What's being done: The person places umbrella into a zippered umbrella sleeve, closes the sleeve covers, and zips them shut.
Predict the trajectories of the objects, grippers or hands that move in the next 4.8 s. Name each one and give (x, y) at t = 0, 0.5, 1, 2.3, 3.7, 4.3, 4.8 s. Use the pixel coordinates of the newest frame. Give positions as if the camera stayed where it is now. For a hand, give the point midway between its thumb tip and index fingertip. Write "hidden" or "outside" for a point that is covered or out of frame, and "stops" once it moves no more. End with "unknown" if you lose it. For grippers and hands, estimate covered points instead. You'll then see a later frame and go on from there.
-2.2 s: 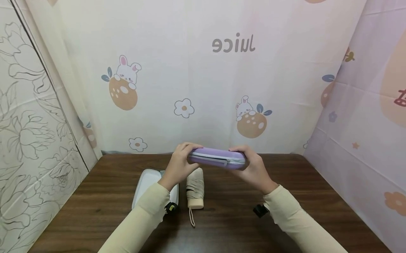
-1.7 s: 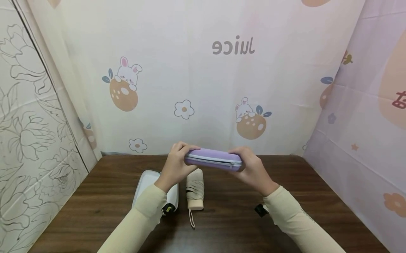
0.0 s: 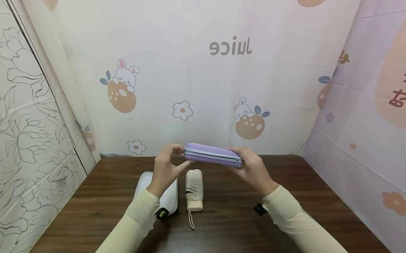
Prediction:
left hand: (194, 157) (195, 157) (195, 159) (237, 167) (227, 165) (225, 165) (220, 163)

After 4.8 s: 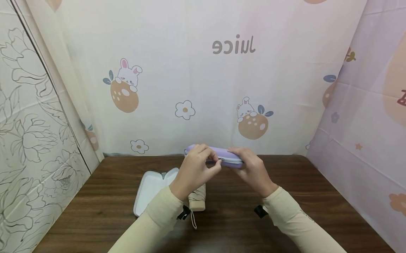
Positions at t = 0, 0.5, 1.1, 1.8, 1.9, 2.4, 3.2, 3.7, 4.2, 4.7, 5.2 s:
left hand: (223, 164) (220, 163) (214, 161) (205, 158) (204, 158) (199, 156) (194, 155) (193, 155) (193, 156) (199, 156) (208, 161)
right hand: (234, 158) (237, 159) (239, 157) (241, 157) (241, 157) (241, 157) (242, 156) (243, 157) (243, 157) (242, 157) (239, 159)

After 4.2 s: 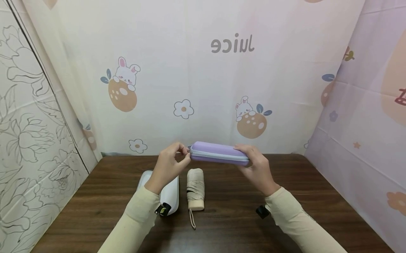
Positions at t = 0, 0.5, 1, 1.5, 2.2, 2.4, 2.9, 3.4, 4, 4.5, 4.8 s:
purple zippered umbrella case: (219, 153) (218, 155) (215, 159) (213, 160) (211, 160) (212, 161) (215, 162) stops
left hand: (192, 156) (198, 155) (207, 161) (208, 160) (215, 161) (217, 163) (218, 164) (227, 168) (234, 171) (228, 166) (229, 166)
right hand: (242, 156) (241, 156) (238, 158) (235, 159) (227, 161) (225, 161) stops

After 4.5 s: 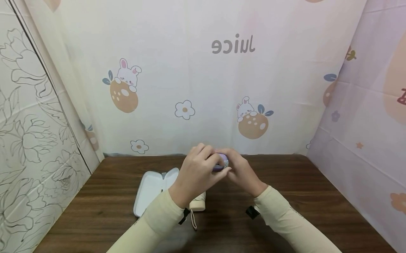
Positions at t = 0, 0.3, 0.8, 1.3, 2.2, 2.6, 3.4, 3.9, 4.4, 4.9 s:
purple zippered umbrella case: (216, 162) (216, 162) (217, 161) (220, 158) (221, 158) (222, 158) (225, 158) stops
left hand: (228, 166) (229, 167) (228, 166) (224, 163) (220, 164) (220, 163) (214, 161) (213, 160) (215, 160) (216, 155)
right hand: (225, 160) (225, 161) (226, 159) (229, 158) (232, 158) (232, 158) (238, 158) (238, 158) (239, 160) (237, 163)

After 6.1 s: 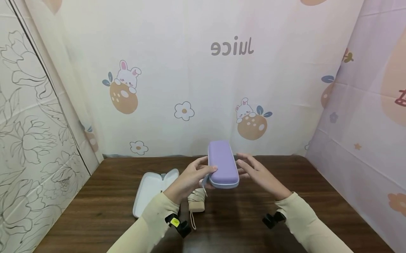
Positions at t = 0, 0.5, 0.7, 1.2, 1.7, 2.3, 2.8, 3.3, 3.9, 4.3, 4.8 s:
purple zippered umbrella case: (223, 164) (228, 172) (230, 176) (234, 188) stops
left hand: (220, 163) (226, 171) (228, 176) (233, 191) (236, 193) (236, 195) (233, 189) (223, 178) (208, 169) (196, 167) (189, 174)
right hand: (243, 158) (243, 167) (245, 171) (248, 183) (249, 187) (248, 190) (249, 184) (243, 175) (222, 176) (211, 181) (201, 186)

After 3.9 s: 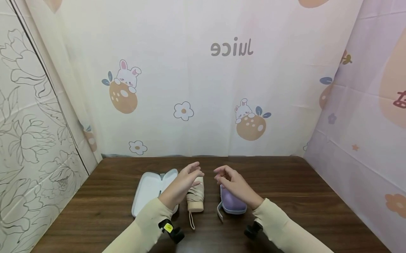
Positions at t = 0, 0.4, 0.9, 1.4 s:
left hand: (207, 169) (196, 167) (188, 174) (166, 179)
right hand: (221, 176) (210, 181) (200, 186) (189, 190)

